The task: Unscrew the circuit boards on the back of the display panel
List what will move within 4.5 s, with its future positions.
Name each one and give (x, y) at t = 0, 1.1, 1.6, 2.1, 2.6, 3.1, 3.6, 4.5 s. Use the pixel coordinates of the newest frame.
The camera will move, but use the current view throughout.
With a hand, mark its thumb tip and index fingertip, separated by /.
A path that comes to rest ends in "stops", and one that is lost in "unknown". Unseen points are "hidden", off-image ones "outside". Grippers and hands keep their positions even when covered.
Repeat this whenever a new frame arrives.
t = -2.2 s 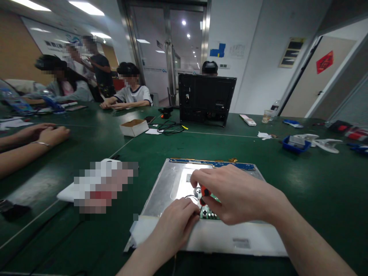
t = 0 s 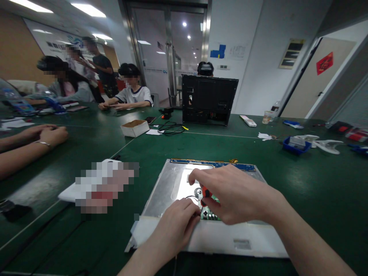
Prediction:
right hand: (205, 200)/(190, 187) (191, 197)/(200, 189) (203, 201)/(199, 195) (205, 198)/(196, 193) (191, 195)/(202, 188) (200, 198)/(198, 187) (206, 199)/(196, 191) (196, 195)/(205, 194)

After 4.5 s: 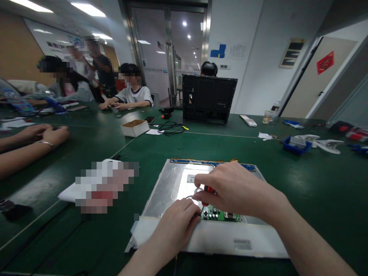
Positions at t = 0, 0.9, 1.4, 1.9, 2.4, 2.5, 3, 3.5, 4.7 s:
right hand: (197, 195)/(205, 194) (203, 199)/(192, 187) (205, 199)/(192, 189) (206, 200)/(195, 191) (205, 196)/(195, 190) (204, 199)/(195, 190) (206, 194)/(200, 190) (205, 196)/(200, 193) (203, 202)/(198, 193)

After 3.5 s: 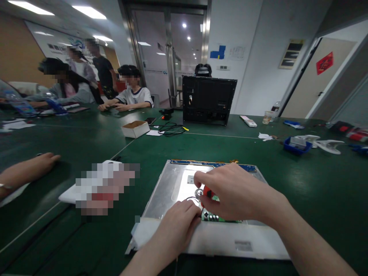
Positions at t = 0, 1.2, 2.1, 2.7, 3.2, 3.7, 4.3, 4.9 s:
right hand: (205, 197)/(201, 194) (203, 203)/(199, 194) (204, 204)/(200, 197) (197, 200)/(201, 195) (199, 197)/(203, 197) (204, 196)/(200, 194) (201, 202)/(197, 193) (197, 201)/(201, 193)

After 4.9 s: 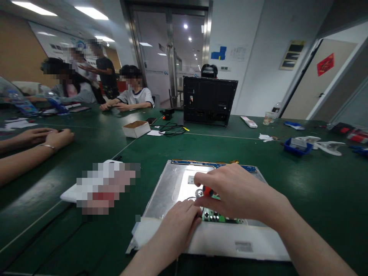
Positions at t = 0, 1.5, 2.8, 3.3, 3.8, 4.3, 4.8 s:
right hand: (197, 201)/(201, 194) (198, 203)/(194, 189) (204, 201)/(198, 195) (199, 202)/(201, 194) (203, 196)/(196, 188) (205, 198)/(199, 193) (203, 203)/(200, 197)

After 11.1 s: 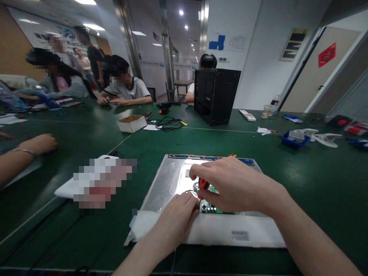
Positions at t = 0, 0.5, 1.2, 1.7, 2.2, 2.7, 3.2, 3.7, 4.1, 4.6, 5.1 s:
orange and black screwdriver: (203, 185) (203, 186) (204, 185) (204, 186) (204, 182) (209, 180) (212, 176) (240, 155) (245, 158) (245, 157) (248, 154)
left hand: (194, 210)/(200, 209) (195, 208)/(201, 208) (195, 209)/(200, 209) (195, 210)/(200, 209) (193, 211)/(199, 209) (194, 212)/(199, 212) (194, 215)/(198, 210) (189, 189)/(190, 189) (197, 172)/(203, 170) (195, 169)/(198, 173) (228, 184)/(231, 187)
right hand: (201, 189)/(195, 184) (204, 194)/(191, 185) (204, 191)/(199, 189) (205, 191)/(200, 189) (199, 188)/(202, 185) (205, 185)/(204, 181) (207, 181)/(207, 178) (241, 158)/(239, 154) (249, 161)/(248, 157) (249, 159)/(247, 157) (252, 156)/(250, 156)

